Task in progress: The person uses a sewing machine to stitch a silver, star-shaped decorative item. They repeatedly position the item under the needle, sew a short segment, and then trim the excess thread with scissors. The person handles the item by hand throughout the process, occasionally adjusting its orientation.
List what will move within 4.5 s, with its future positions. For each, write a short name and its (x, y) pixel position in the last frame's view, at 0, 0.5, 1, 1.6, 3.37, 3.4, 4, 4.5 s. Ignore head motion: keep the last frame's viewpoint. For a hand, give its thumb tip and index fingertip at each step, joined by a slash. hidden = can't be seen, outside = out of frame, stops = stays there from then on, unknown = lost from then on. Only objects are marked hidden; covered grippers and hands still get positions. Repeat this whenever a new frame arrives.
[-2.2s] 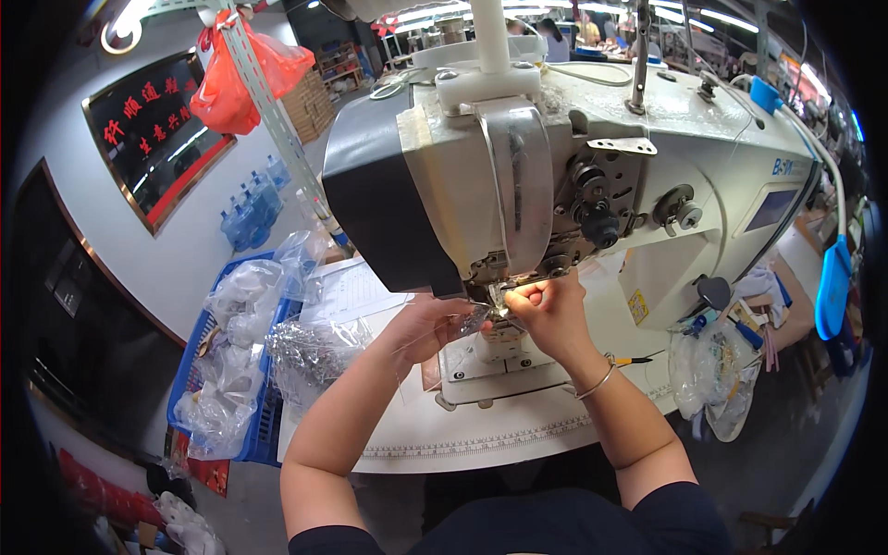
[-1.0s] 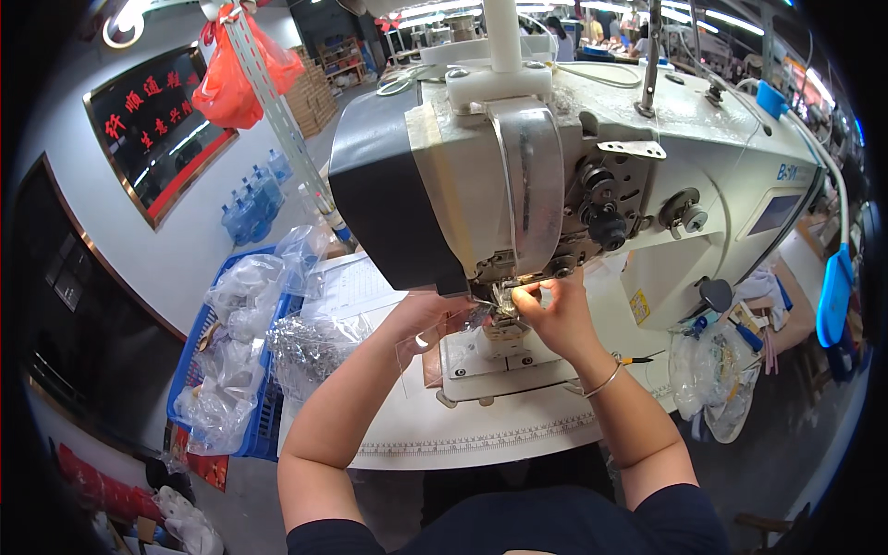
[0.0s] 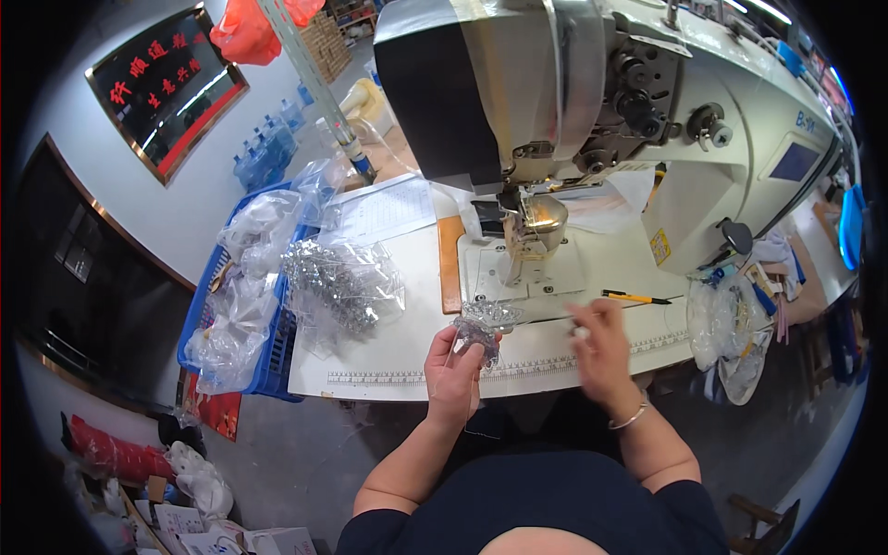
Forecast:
silver butterfly ornament on clear strap: (481, 327) (494, 342) (507, 341) (509, 341) (506, 371) (507, 370) (507, 357) (516, 357)
metal thread snips: (572, 325) (553, 334) (539, 344) (528, 341) (535, 327) (533, 330) (546, 328) (548, 335)
left hand: (476, 348)/(470, 326) (484, 361)/(484, 343) (491, 369)/(513, 360) (498, 371)/(516, 358) (487, 364)/(505, 348) (489, 368)/(508, 349) (502, 358)/(500, 326) (502, 355)/(505, 323)
right hand: (571, 335)/(572, 305) (552, 340)/(556, 324) (551, 356)/(552, 340) (543, 354)/(540, 337) (512, 346)/(515, 329) (514, 346)/(515, 328) (518, 333)/(524, 327) (526, 340)/(527, 332)

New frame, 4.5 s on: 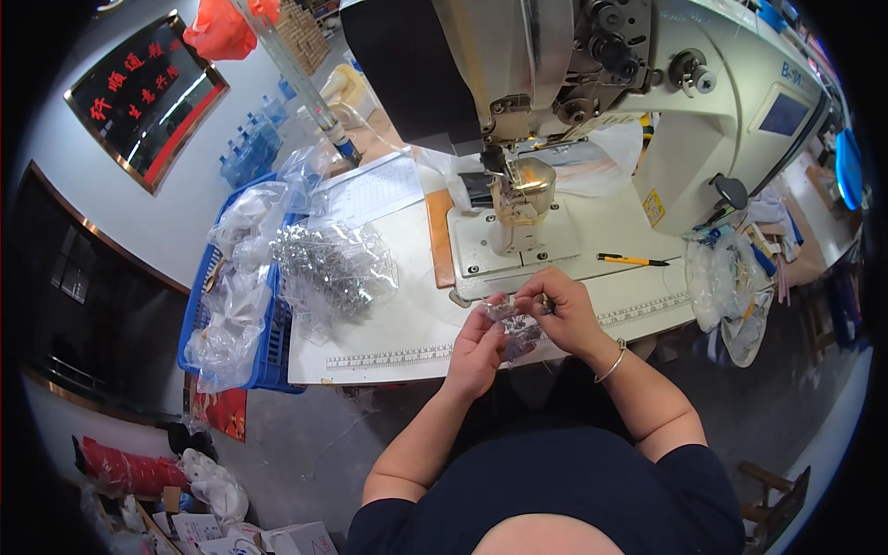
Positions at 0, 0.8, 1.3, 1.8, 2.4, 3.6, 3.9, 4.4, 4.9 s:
silver butterfly ornament on clear strap: (513, 326) (515, 323) (510, 321) (512, 326) (510, 329) (509, 327) (508, 321) (495, 320) (488, 312)
metal thread snips: (544, 301) (552, 300) (547, 302) (544, 296) (543, 293) (543, 303) (547, 307) (542, 322) (538, 323)
left hand: (500, 325)/(500, 293) (509, 326)/(508, 298) (515, 330)/(507, 306) (513, 324)/(503, 307) (514, 326)/(501, 308) (515, 327)/(510, 306) (513, 327)/(513, 303) (479, 263)/(509, 294) (495, 276)/(505, 293)
right hand: (522, 308)/(523, 299) (529, 300)/(530, 293) (527, 304)/(527, 293) (518, 300)/(521, 296) (516, 302)/(517, 299) (520, 317)/(523, 310) (521, 315)/(527, 311) (514, 313)/(522, 317) (508, 311)/(516, 315)

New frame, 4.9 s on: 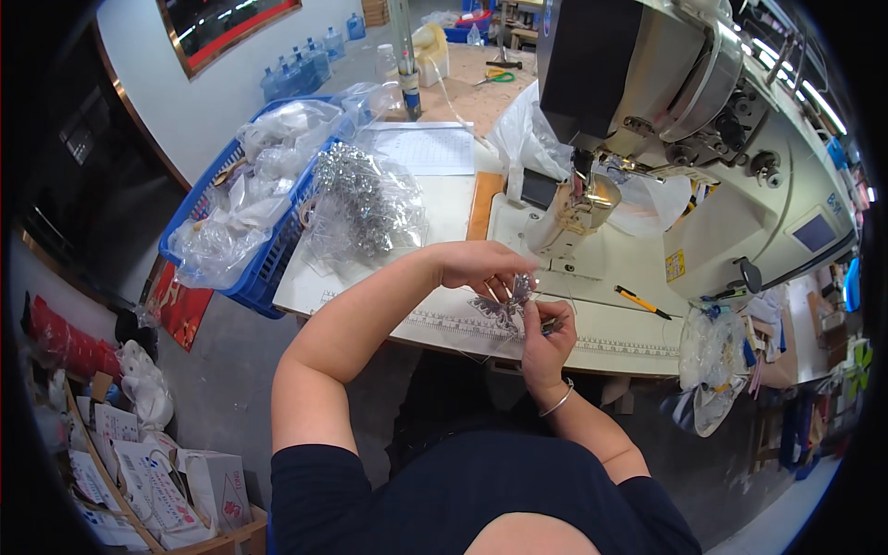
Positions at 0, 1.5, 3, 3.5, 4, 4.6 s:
silver butterfly ornament on clear strap: (509, 300) (476, 278) (479, 275) (477, 278) (471, 277) (479, 288)
metal thread snips: (551, 326) (526, 309) (536, 307) (534, 308) (526, 319) (552, 306)
left hand: (533, 267)/(530, 288) (475, 289)/(471, 268) (486, 284)/(474, 268) (484, 286)/(475, 271) (481, 284)/(470, 270) (487, 296)/(477, 281)
right hand: (527, 305)/(533, 312) (497, 293)/(501, 288) (509, 297)/(508, 293) (508, 299)/(508, 295) (501, 315)/(503, 295) (531, 290)/(524, 282)

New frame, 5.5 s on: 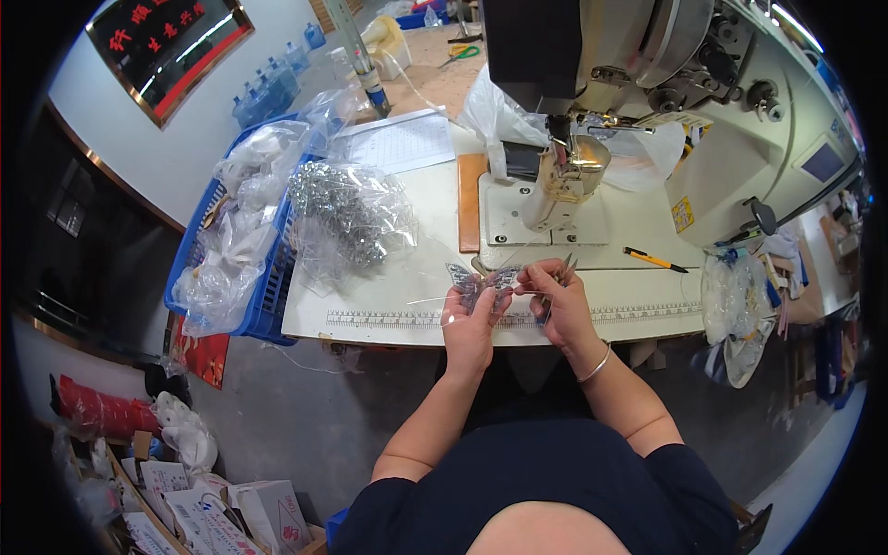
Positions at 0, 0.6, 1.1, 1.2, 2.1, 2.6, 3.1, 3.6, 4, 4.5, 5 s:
metal thread snips: (558, 283) (554, 280) (555, 277) (557, 277) (554, 281) (550, 277) stops
left hand: (491, 290)/(478, 278) (484, 296)/(455, 261) (489, 301)/(452, 260) (490, 301)/(455, 262) (492, 301)/(460, 271) stops
right hand: (537, 267)/(533, 271) (525, 277)/(524, 268) (517, 287)/(518, 278) (519, 289)/(519, 275) (518, 292)/(518, 271) (515, 288)/(515, 266) (506, 272)/(511, 269) (509, 274)/(514, 271) (511, 275)/(516, 272) (517, 276)/(516, 268) (519, 275)/(518, 273)

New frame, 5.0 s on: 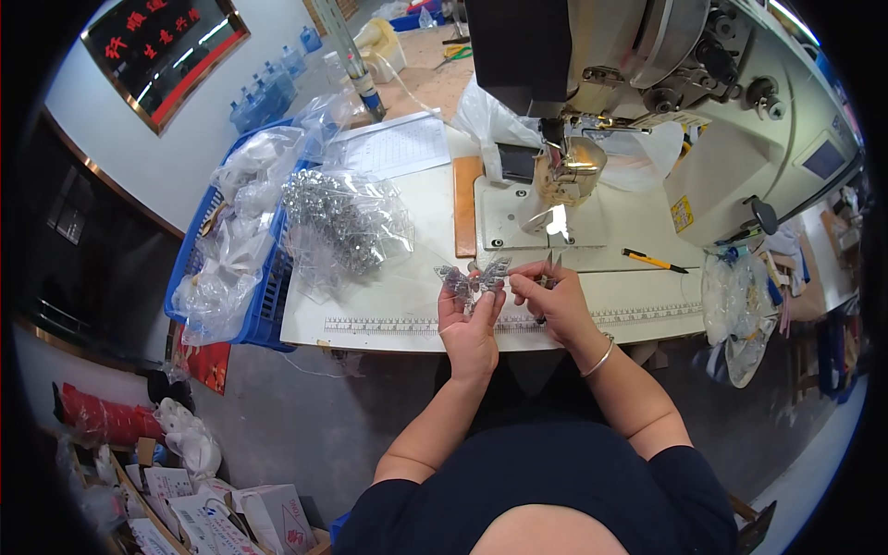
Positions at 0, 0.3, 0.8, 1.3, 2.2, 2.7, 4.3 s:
left hand: (489, 295)/(460, 273) (486, 294)/(459, 274) (487, 293)/(460, 272) (482, 292)/(456, 271) (483, 295)/(458, 275) (479, 293)/(462, 278) (485, 297)/(469, 289)
right hand: (516, 280)/(515, 278) (514, 281)/(511, 277) (512, 286)/(509, 273) (508, 288)/(505, 267) (508, 297)/(503, 277) (509, 301)/(502, 281) (505, 294)/(509, 286)

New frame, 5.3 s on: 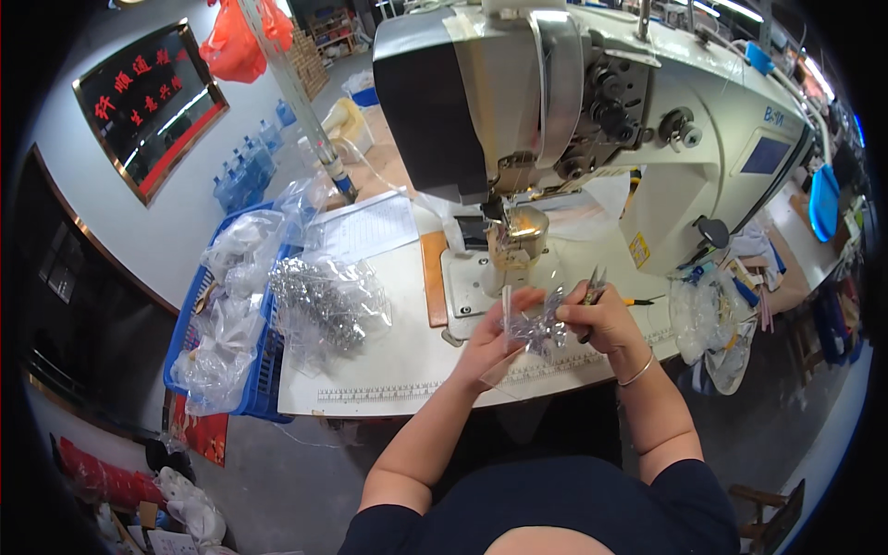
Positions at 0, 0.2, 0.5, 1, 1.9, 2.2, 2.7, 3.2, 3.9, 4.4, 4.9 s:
silver butterfly ornament on clear strap: (538, 325) (557, 291) (510, 257) (504, 240) (505, 239) (505, 241) (503, 239) (505, 313) (499, 354) (501, 357) (495, 355)
metal thread snips: (592, 291) (609, 258) (568, 218) (557, 215) (561, 214) (558, 213) (559, 214) (576, 296) (542, 351) (518, 354) (533, 345)
left hand: (527, 332)/(533, 294) (539, 299)/(541, 265) (477, 278)/(490, 246) (467, 224)/(469, 221) (474, 218)/(481, 214) (474, 216)/(478, 212) (472, 219)/(472, 215) (489, 316)/(486, 285) (495, 387)/(510, 379) (507, 392)/(514, 390) (500, 387)/(509, 381)
right hand: (561, 311)/(570, 308) (576, 280)/(583, 277) (535, 243)/(545, 249) (521, 221)/(528, 229) (524, 219)/(533, 235) (522, 218)/(527, 230) (521, 215)/(522, 221) (537, 305)/(543, 307) (541, 362)/(541, 343) (531, 365)/(527, 352) (542, 352)/(545, 336)

